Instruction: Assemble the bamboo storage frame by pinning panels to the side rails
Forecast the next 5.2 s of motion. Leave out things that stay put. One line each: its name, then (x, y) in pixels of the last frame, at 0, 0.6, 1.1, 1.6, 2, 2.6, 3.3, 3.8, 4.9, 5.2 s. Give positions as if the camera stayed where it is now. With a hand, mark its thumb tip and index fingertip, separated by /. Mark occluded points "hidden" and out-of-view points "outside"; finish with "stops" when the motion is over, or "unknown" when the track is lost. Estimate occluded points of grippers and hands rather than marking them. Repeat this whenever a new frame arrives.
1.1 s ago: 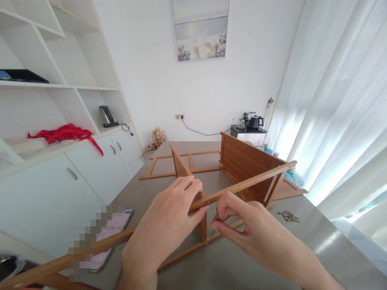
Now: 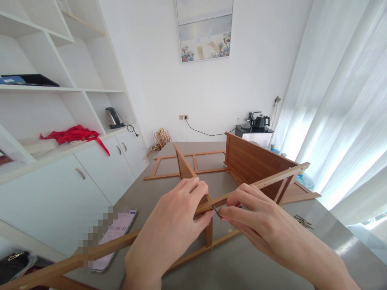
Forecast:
right hand: (237, 216)/(227, 225) (241, 215)/(225, 225) (241, 216)/(220, 217) (231, 218)/(228, 230) (237, 215)/(223, 224) (237, 216)/(225, 225) (236, 218)/(219, 218) (237, 217)/(218, 217) (225, 215)/(232, 222) (224, 216)/(233, 224)

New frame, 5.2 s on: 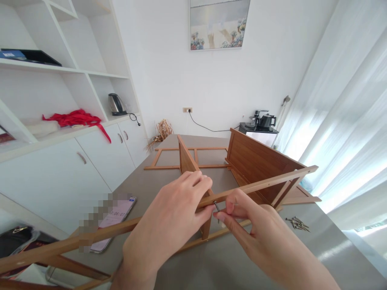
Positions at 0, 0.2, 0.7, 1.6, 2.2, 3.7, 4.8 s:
right hand: (227, 213)/(236, 221) (227, 217)/(233, 224) (226, 219)/(225, 233) (235, 215)/(223, 215) (244, 214)/(222, 213) (245, 216)/(220, 213) (242, 216)/(221, 212)

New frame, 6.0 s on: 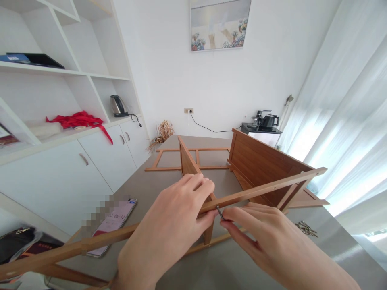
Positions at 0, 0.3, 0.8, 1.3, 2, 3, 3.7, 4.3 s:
right hand: (232, 223)/(232, 231) (237, 226)/(234, 235) (241, 223)/(234, 229) (246, 222)/(228, 220) (229, 219)/(223, 222) (235, 222)/(230, 227) (244, 221)/(228, 218) (245, 220)/(227, 218)

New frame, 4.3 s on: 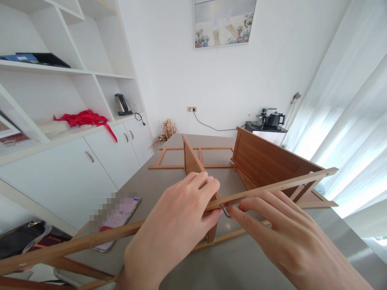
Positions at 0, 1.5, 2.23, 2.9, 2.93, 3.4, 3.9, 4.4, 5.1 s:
left hand: (213, 205)/(218, 195) (211, 210)/(218, 193) (212, 215)/(220, 197) (197, 205)/(218, 199) (197, 205)/(218, 200) (201, 204)/(217, 204) (201, 203)/(215, 202) (200, 202)/(216, 203) (196, 203)/(215, 202)
right hand: (253, 221)/(233, 219) (239, 224)/(232, 228) (242, 227)/(240, 236) (241, 225)/(241, 235) (242, 224)/(240, 234) (244, 223)/(237, 229) (244, 223)/(238, 231) (250, 221)/(234, 225) (242, 221)/(237, 227)

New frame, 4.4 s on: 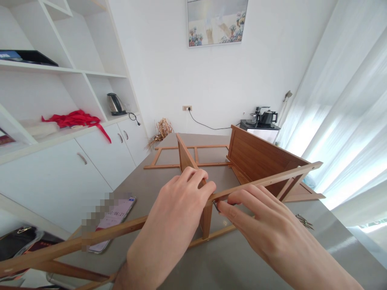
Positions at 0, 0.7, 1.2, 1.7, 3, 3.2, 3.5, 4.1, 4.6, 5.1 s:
left hand: (193, 199)/(208, 199) (189, 200)/(207, 198) (188, 198)/(208, 194) (190, 199)/(208, 194) (191, 201)/(213, 181) (189, 200)/(214, 181) (190, 200)/(214, 183) (192, 200)/(214, 184) stops
right hand: (239, 215)/(225, 219) (233, 215)/(228, 221) (239, 215)/(234, 224) (234, 218)/(230, 228) (234, 215)/(227, 222) (234, 216)/(232, 228) (231, 219)/(230, 229) (237, 215)/(225, 222) (234, 216)/(225, 222) (232, 216)/(225, 223)

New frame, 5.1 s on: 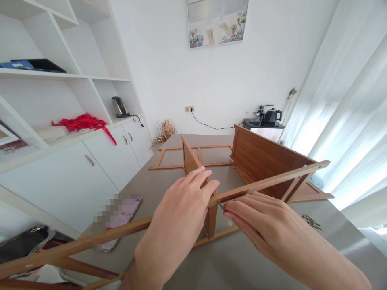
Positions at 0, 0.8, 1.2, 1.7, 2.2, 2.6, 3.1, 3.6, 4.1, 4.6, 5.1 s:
left hand: (197, 199)/(217, 187) (199, 199)/(214, 196) (200, 199)/(213, 198) (194, 207)/(217, 190) (203, 204)/(211, 195) (210, 205)/(216, 199) (208, 205)/(216, 200) (210, 206)/(216, 195) (208, 203)/(218, 194) stops
right hand: (237, 215)/(230, 222) (234, 214)/(227, 219) (236, 214)/(228, 221) (236, 216)/(236, 224) (237, 216)/(236, 221) (232, 219)/(228, 222) (232, 219)/(231, 227) (234, 218)/(235, 228) (231, 214)/(237, 229) (233, 220)/(244, 235) (239, 219)/(237, 228)

